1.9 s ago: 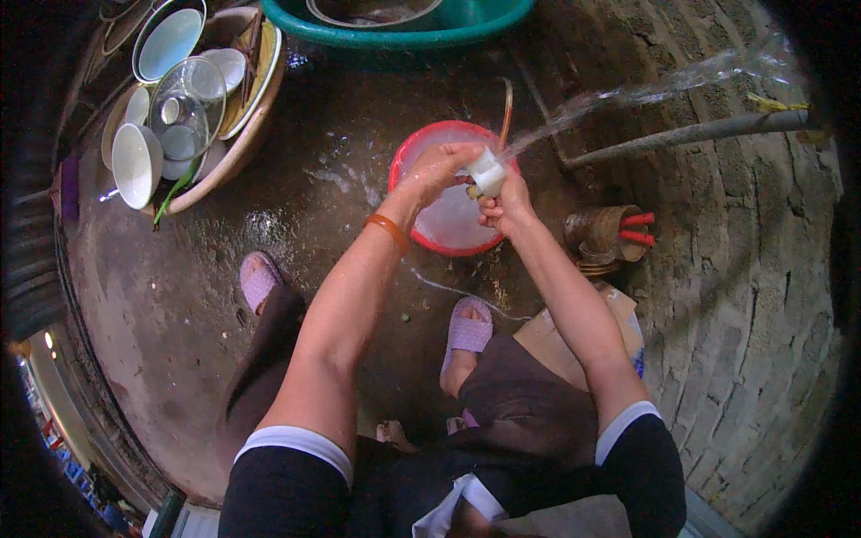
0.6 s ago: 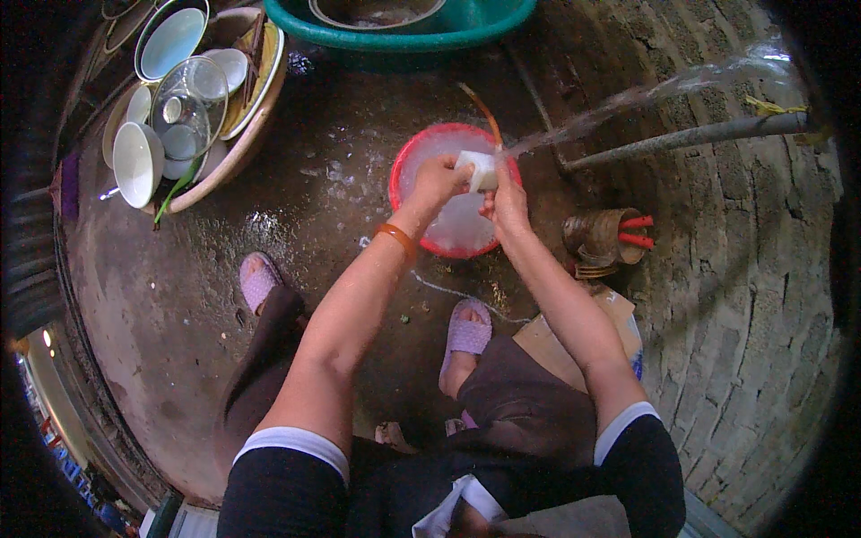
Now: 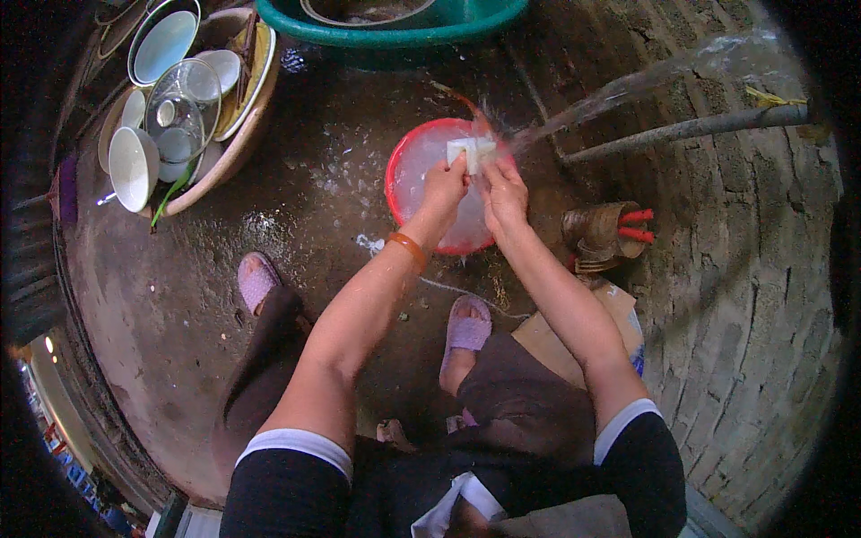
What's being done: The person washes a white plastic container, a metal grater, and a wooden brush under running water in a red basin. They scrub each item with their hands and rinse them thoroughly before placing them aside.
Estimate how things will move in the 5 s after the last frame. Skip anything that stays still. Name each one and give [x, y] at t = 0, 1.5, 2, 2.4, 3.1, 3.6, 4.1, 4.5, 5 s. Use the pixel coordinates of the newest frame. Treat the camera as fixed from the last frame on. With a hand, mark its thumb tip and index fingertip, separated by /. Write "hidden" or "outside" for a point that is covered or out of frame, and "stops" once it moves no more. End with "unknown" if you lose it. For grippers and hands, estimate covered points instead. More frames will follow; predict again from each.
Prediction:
white plastic container with orange tube: [471, 155] [499, 157] [499, 157] [511, 135] [518, 120] [531, 128] [530, 133] [518, 139] [512, 144]
left hand: [463, 155]/[467, 164] [484, 163]/[473, 150] [491, 168]/[481, 154] [508, 149]/[494, 133] [519, 146]/[495, 130] [504, 135]/[512, 140] [501, 139]/[509, 138] [503, 147]/[508, 140] [496, 149]/[501, 142]
right hand: [488, 158]/[487, 155] [518, 161]/[488, 150] [527, 156]/[495, 155] [526, 122]/[504, 128] [528, 113]/[515, 115] [540, 119]/[520, 123] [535, 123]/[541, 101] [515, 130]/[519, 105] [511, 131]/[510, 110]

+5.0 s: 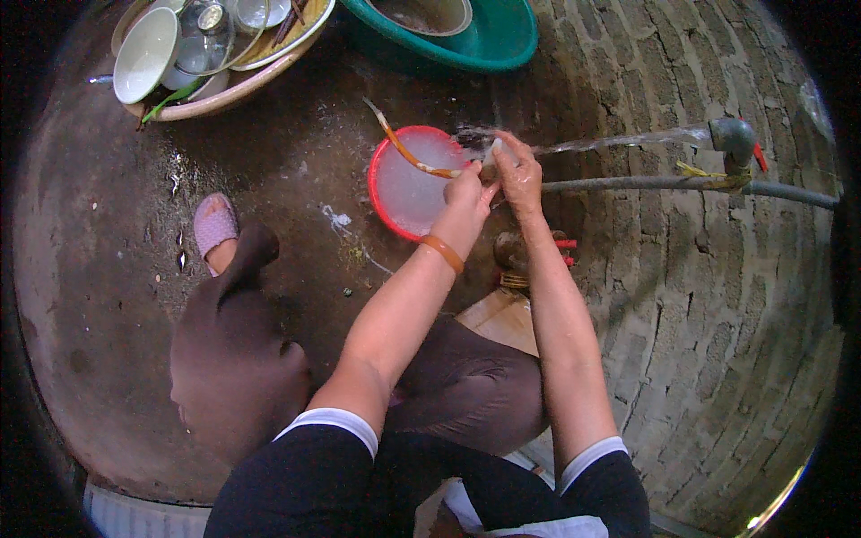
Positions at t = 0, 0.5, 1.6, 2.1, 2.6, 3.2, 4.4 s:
white plastic container with orange tube: [490, 160] [492, 160] [506, 161] [504, 162] [502, 160] [506, 146] [502, 146]
left hand: [474, 161]/[477, 157] [476, 158]/[477, 157] [481, 157]/[483, 159] [482, 156]/[483, 158] [480, 152]/[490, 154] [486, 138]/[495, 145] [478, 160]/[483, 148]
right hand: [497, 149]/[500, 134] [504, 146]/[503, 136] [506, 168]/[512, 142] [502, 171]/[510, 149] [513, 157]/[519, 144] [517, 146]/[509, 144] [503, 150]/[515, 141]

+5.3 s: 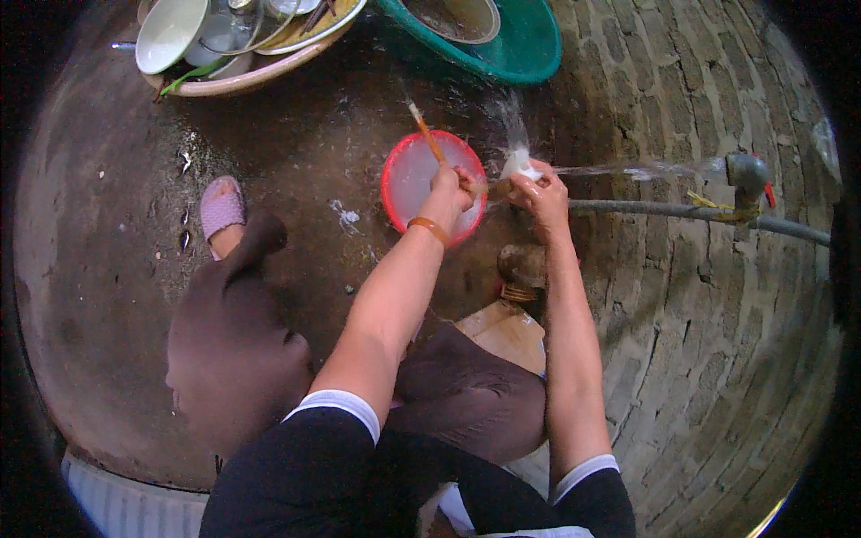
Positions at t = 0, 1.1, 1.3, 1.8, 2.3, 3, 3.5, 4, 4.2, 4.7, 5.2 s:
white plastic container with orange tube: [515, 168] [539, 184] [547, 183] [548, 184] [548, 184] [545, 179] [544, 179] [542, 178] [543, 179] [539, 178] [536, 177]
left hand: [447, 164]/[452, 164] [403, 134]/[419, 137] [397, 129]/[414, 131] [395, 130]/[409, 133] [404, 125]/[416, 126] [399, 121]/[408, 128] [398, 115]/[410, 114] [403, 113]/[416, 118] [406, 114]/[414, 119] [392, 120]/[403, 132] [396, 125]/[409, 123]
right hand: [516, 176]/[525, 162] [545, 186]/[543, 173] [550, 187]/[549, 173] [553, 188]/[550, 176] [551, 189]/[551, 175] [548, 182]/[546, 171] [546, 183]/[546, 171] stops

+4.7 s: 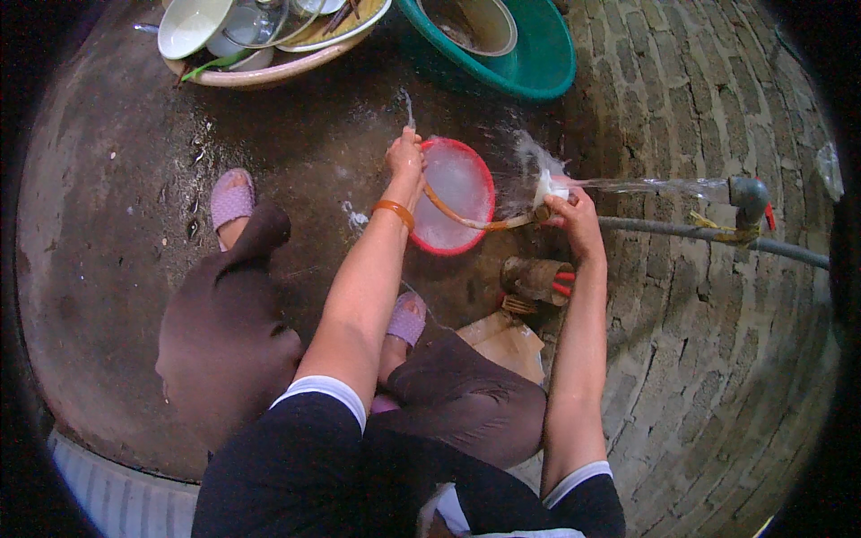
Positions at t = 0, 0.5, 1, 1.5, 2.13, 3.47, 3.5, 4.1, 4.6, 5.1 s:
white plastic container with orange tube: [548, 192] [545, 191] [551, 188] [553, 189] [548, 175] [513, 189] [507, 190] [379, 196] [367, 260] [316, 242]
left hand: [408, 126]/[417, 139] [411, 132]/[423, 130] [414, 137]/[420, 137] [426, 140]/[425, 135] [411, 148]/[419, 150] [489, 187]/[494, 185] [485, 188]/[490, 187] [363, 202]/[368, 202] [358, 248]/[326, 235] [359, 253]/[346, 242]
right hand: [550, 197]/[551, 183] [549, 195]/[551, 182] [555, 192]/[553, 180] [556, 193]/[556, 182] [561, 169]/[552, 175] [525, 181]/[523, 174] [522, 183]/[519, 178] [512, 176]/[503, 180] [446, 187]/[457, 182] [433, 184]/[453, 183]

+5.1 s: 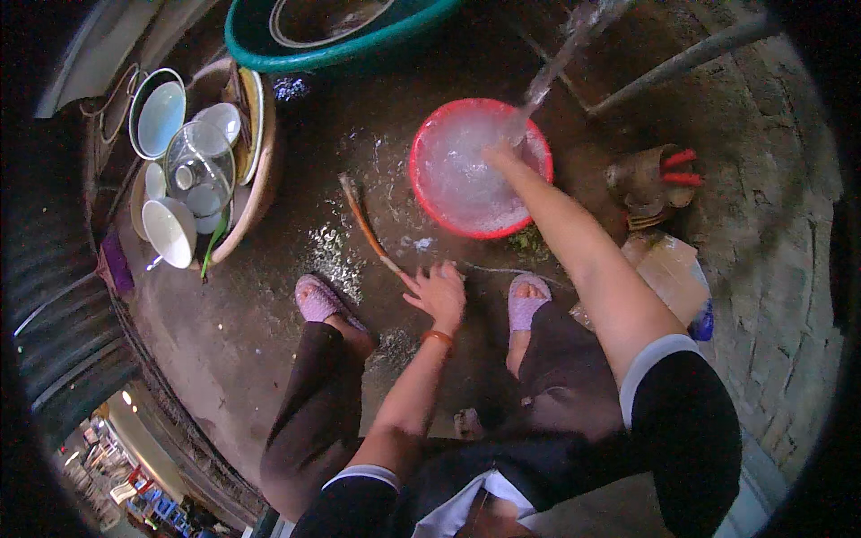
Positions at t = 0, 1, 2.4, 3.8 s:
white plastic container with orange tube: [410, 280] [450, 290] stops
small metal grater: hidden [484, 173] [492, 163] [500, 141]
left hand: [449, 269]/[435, 264] [469, 180]/[462, 187] [491, 178]/[473, 154] [521, 167]/[492, 156]
right hand: [482, 149]/[502, 131] [488, 166]/[486, 162] [518, 165]/[506, 145] [496, 103]/[496, 117]

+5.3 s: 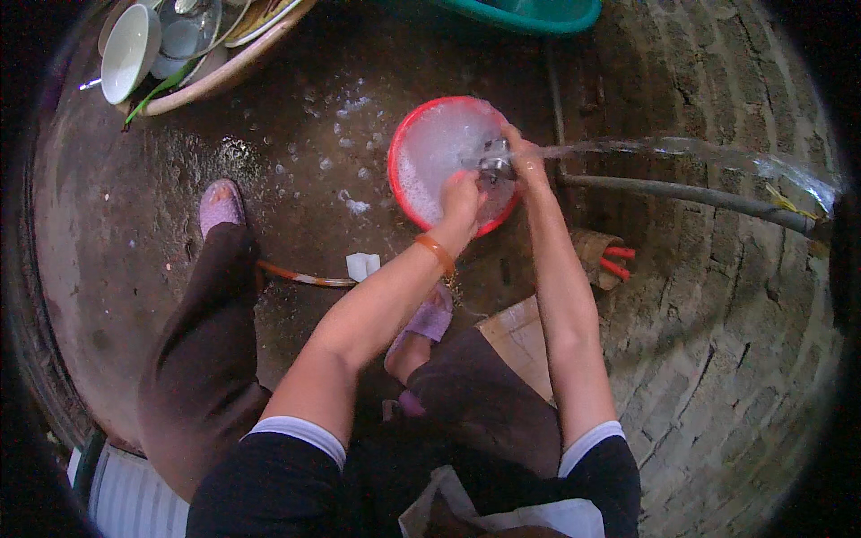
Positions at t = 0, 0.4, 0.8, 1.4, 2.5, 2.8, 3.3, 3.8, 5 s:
small metal grater: [492, 164] [468, 151] [485, 165] [495, 168] [503, 147] [501, 144] [495, 146] [495, 161] [490, 167]
left hand: [475, 168]/[479, 169] [444, 147]/[471, 155] [474, 150]/[484, 152] [481, 156]/[489, 159] [504, 150]/[508, 147] [496, 146]/[498, 145] [477, 137]/[488, 141] [479, 141]/[491, 145] [482, 143]/[487, 152]
right hand: [502, 123]/[497, 136] [476, 125]/[473, 128] [501, 139]/[495, 137] [507, 140]/[499, 140] [531, 144]/[508, 137] [529, 138]/[504, 133] [522, 143]/[502, 138] [515, 147]/[499, 141] [513, 140]/[500, 141]

